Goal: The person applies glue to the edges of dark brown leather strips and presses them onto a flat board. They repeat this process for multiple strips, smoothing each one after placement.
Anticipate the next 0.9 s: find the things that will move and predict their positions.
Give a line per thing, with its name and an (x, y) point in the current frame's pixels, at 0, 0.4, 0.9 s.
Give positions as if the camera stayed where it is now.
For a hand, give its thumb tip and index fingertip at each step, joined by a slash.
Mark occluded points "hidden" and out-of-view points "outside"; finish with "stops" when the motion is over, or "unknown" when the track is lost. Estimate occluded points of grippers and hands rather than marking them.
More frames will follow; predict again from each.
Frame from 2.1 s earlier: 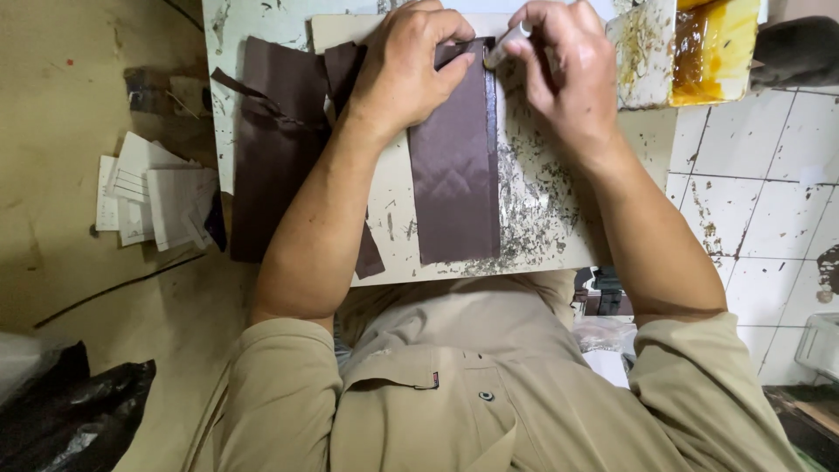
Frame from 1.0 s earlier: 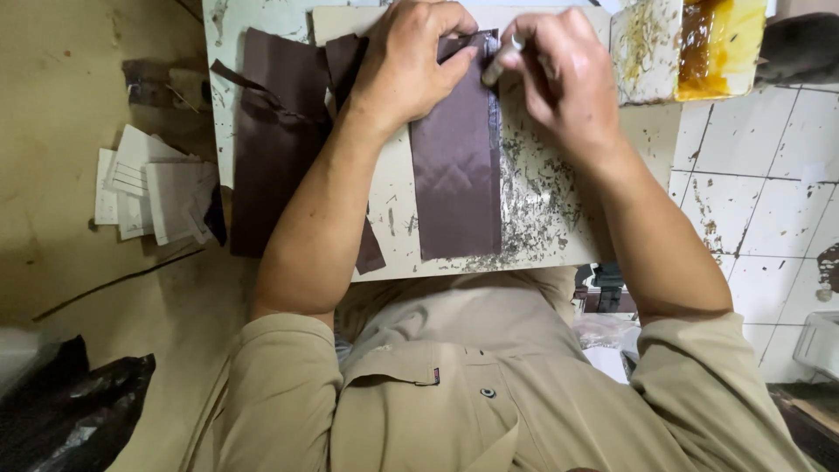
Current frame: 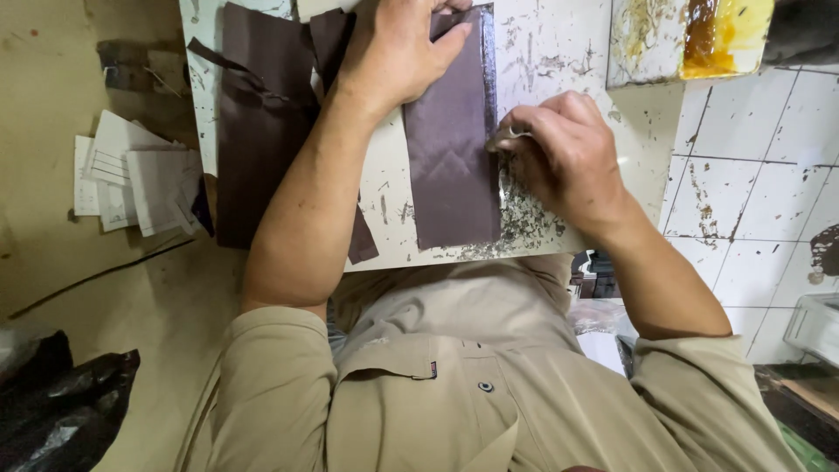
small white glue applicator: (509, 136) (511, 141) outside
wide brown leather panel with edge strip: (452, 131) (453, 131) (462, 101)
left hand: (469, 25)/(458, 12) (467, 25)/(450, 18) outside
right hand: (502, 139)/(513, 119) (504, 142)/(512, 128) outside

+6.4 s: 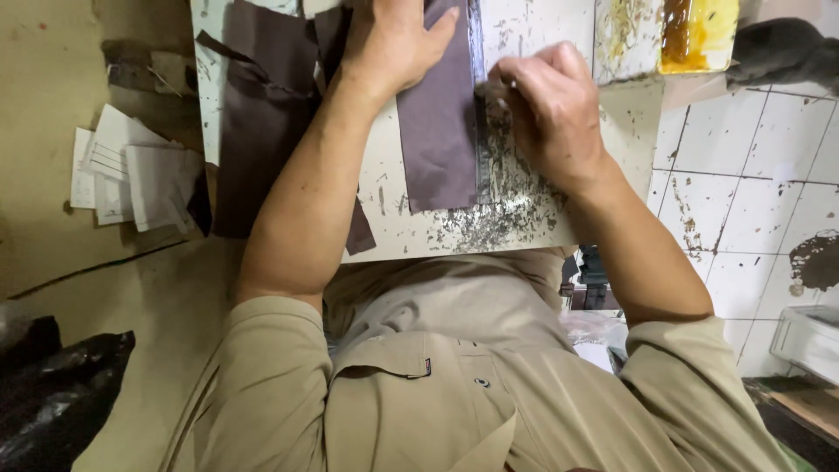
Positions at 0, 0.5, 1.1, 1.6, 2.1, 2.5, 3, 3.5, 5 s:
small white glue applicator: (496, 89) (569, 118) (576, 133) (581, 136) (575, 135) (579, 135) (584, 139) (595, 146) (787, 5)
wide brown leather panel with edge strip: hidden (450, 109) outside outside outside outside stops
narrow brown leather strip: hidden hidden (366, 167) (366, 167) (366, 167) (366, 167) (366, 167) (366, 167) (489, 129)
right hand: (492, 81)/(495, 77) (585, 115)/(587, 104) (578, 139)/(594, 126) (585, 144)/(599, 132) (577, 141)/(593, 127) (583, 142)/(597, 128) (588, 141)/(601, 132) (604, 149)/(612, 140) outside

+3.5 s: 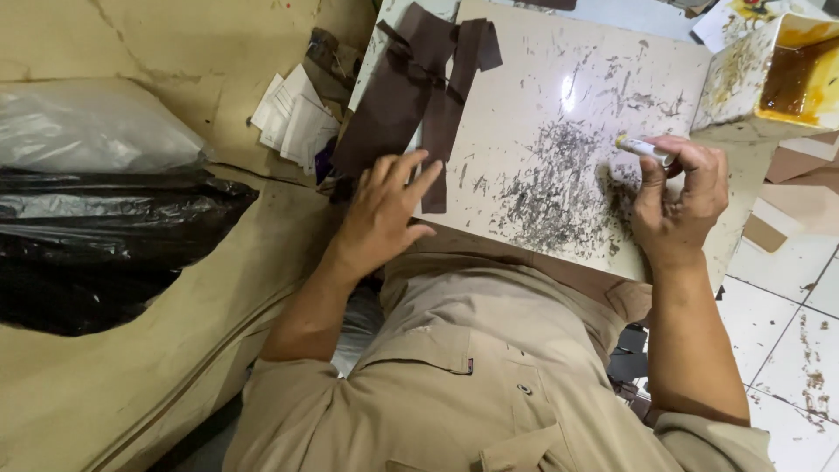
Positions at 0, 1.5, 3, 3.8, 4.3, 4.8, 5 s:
small white glue applicator: (644, 149) outside (623, 23) (601, 87) (579, 153) (735, 145) (808, 58)
narrow brown leather strip: (444, 118) (563, 141) stops
left hand: (429, 229)/(437, 163) (593, 85)/(619, 21) (580, 74)/(587, 37) (578, 80)/(584, 40) (577, 91)/(579, 48) unknown
right hand: (651, 153)/(661, 147) outside (640, 15)/(639, 6) (607, 81)/(610, 75) (572, 163)/(583, 141) (773, 154)/(761, 162) (835, 51)/(835, 81)

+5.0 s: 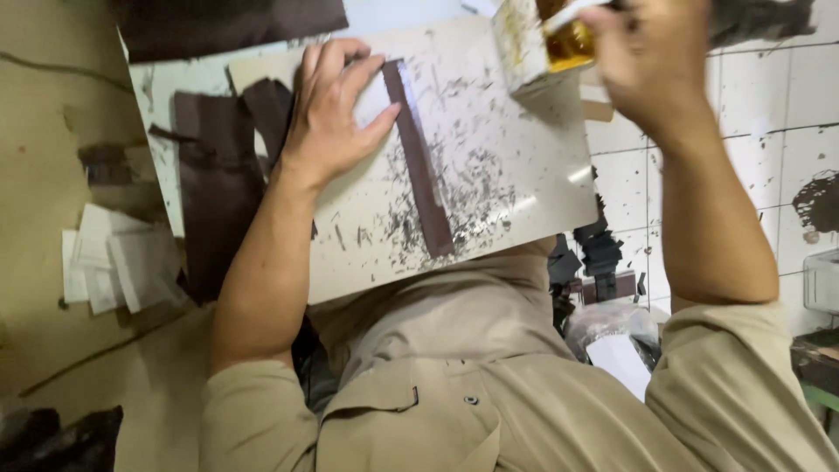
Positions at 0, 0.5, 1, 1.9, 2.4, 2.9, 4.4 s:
small white glue applicator: (569, 14) (581, 18) (417, 127) (403, 84) (436, 199) (461, 221) (437, 142)
right hand: (585, 1)/(598, 28) outside/(598, 16) (424, 107)/(432, 106) (419, 69)/(411, 66) (436, 203)/(435, 185) (479, 203)/(458, 210) (448, 126)/(445, 135)

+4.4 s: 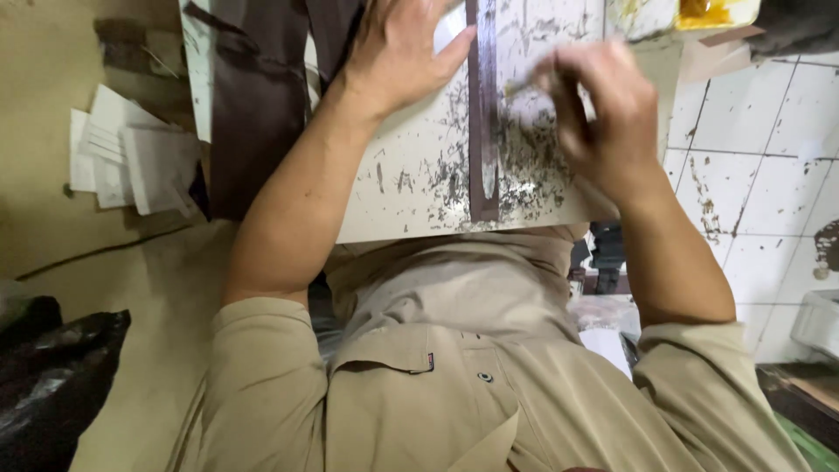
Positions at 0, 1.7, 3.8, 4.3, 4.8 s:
small white glue applicator: (527, 87) outside (506, 161) (515, 158) (600, 137)
narrow brown leather strip: (482, 108) (474, 59) hidden hidden (471, 78)
left hand: (475, 32)/outside outside unknown
right hand: (545, 70)/(539, 80) outside (515, 170)/(510, 154) (529, 163)/(524, 147) (609, 153)/(615, 139)

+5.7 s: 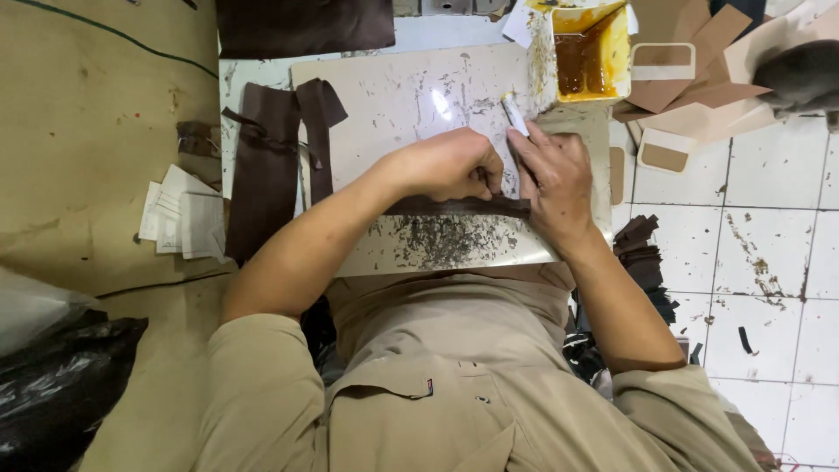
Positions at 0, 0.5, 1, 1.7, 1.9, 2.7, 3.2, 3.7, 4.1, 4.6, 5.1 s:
wide brown leather piece: (264, 173) (264, 173) (270, 174) (256, 205) (250, 206) (272, 131) (290, 133) (370, 150) (397, 276) (430, 255) (441, 227)
left hand: (488, 198)/(493, 194) (288, 124)/(293, 132) (268, 206)/(273, 191) (223, 135)/(232, 139) (186, 151)/(193, 141) (286, 155)/(281, 125) (291, 163)/(285, 129) (277, 167)/(268, 131) (375, 332)/(341, 208) (346, 244)/(327, 258) (363, 218)/(354, 231)
right hand: (521, 156)/(511, 136) (565, 142)/(569, 141) (539, 163)/(543, 169) (297, 172)/(261, 131) (283, 134)/(245, 129) (317, 85)/(333, 107) (365, 76)/(368, 94) (484, 28)/(457, 37) (415, 243)/(415, 238) (520, 246)/(521, 257) (530, 211)/(537, 225)

